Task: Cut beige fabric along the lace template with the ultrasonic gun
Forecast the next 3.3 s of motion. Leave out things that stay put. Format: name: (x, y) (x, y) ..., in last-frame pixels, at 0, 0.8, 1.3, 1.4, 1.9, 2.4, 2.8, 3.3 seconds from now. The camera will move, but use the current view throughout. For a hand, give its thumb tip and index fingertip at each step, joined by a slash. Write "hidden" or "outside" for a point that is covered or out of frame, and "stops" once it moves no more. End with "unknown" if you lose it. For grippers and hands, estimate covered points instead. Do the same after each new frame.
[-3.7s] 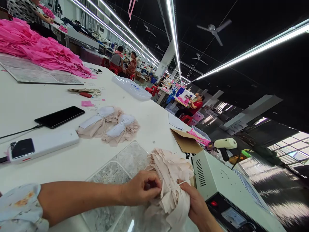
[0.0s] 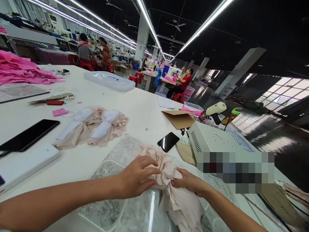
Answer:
bundle of beige fabric pieces: (169, 180) (172, 186) (172, 183) (171, 184) (175, 184) (171, 184) (168, 186) (163, 182)
left hand: (153, 179)/(159, 173) (163, 171)/(165, 178) (153, 167)/(165, 174) (154, 166)/(161, 176) (161, 167)/(168, 167) (161, 175)/(171, 167) (167, 175)/(174, 171) (174, 168)/(172, 166)
right hand: (172, 184)/(165, 174) (176, 174)/(174, 174) (180, 177)/(173, 178) (180, 176)/(173, 178) (177, 175)/(175, 179) (171, 167)/(170, 167) (167, 167)/(167, 163) (167, 167)/(168, 170)

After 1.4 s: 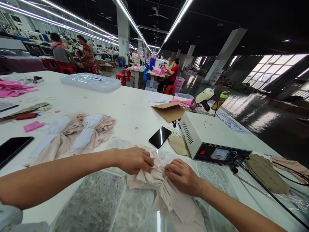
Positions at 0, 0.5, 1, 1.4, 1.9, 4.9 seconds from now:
bundle of beige fabric pieces: (162, 184) (166, 184) (163, 183) (160, 186) (156, 182) (137, 188)
left hand: (142, 169)/(150, 178) (149, 169)/(157, 167) (152, 175)/(162, 165) (157, 176)/(164, 170) (167, 164)/(166, 163) unknown
right hand: (171, 174)/(164, 177) (169, 173)/(167, 177) (162, 165)/(162, 165) (158, 166)/(158, 161) (157, 167)/(159, 169) (158, 194)/(148, 173)

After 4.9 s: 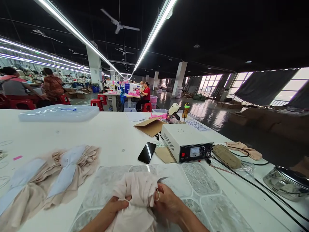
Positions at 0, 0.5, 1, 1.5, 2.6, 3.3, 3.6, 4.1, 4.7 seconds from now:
bundle of beige fabric pieces: (137, 203) (138, 198) (138, 201) (143, 189) (138, 219) (144, 220) (145, 225) (144, 228) (151, 216)
right hand: (155, 197)/(144, 187) (151, 192)/(146, 182) (147, 196)/(143, 183) (144, 189)/(144, 177) unknown

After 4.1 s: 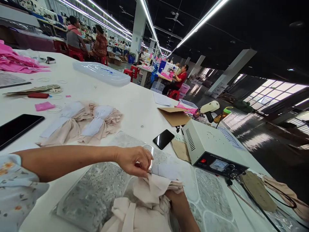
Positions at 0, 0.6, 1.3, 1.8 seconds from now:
bundle of beige fabric pieces: (147, 203) (154, 196) (153, 193) (150, 194)
left hand: (152, 184)/(133, 173) (151, 206)/(148, 214) (148, 187)/(150, 191) (160, 177)/(158, 175)
right hand: (161, 190)/(160, 183) (163, 178)/(160, 167) (167, 179)/(166, 167) (166, 177)/(163, 171)

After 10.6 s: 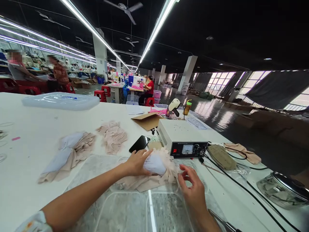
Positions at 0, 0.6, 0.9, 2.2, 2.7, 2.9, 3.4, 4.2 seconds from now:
beige fabric bundle with white paper label: (152, 169) (146, 171) (146, 171) (147, 169) (144, 170) (144, 169) (145, 169) (147, 171)
left hand: (150, 179)/(153, 153) (144, 143)/(142, 140) unknown
right hand: (178, 174)/(177, 166) (165, 180)/(159, 169) (167, 180)/(161, 170) (162, 175)/(157, 167) (163, 176)/(157, 167) (163, 177)/(158, 168) (163, 177)/(160, 167) (162, 178)/(158, 170)

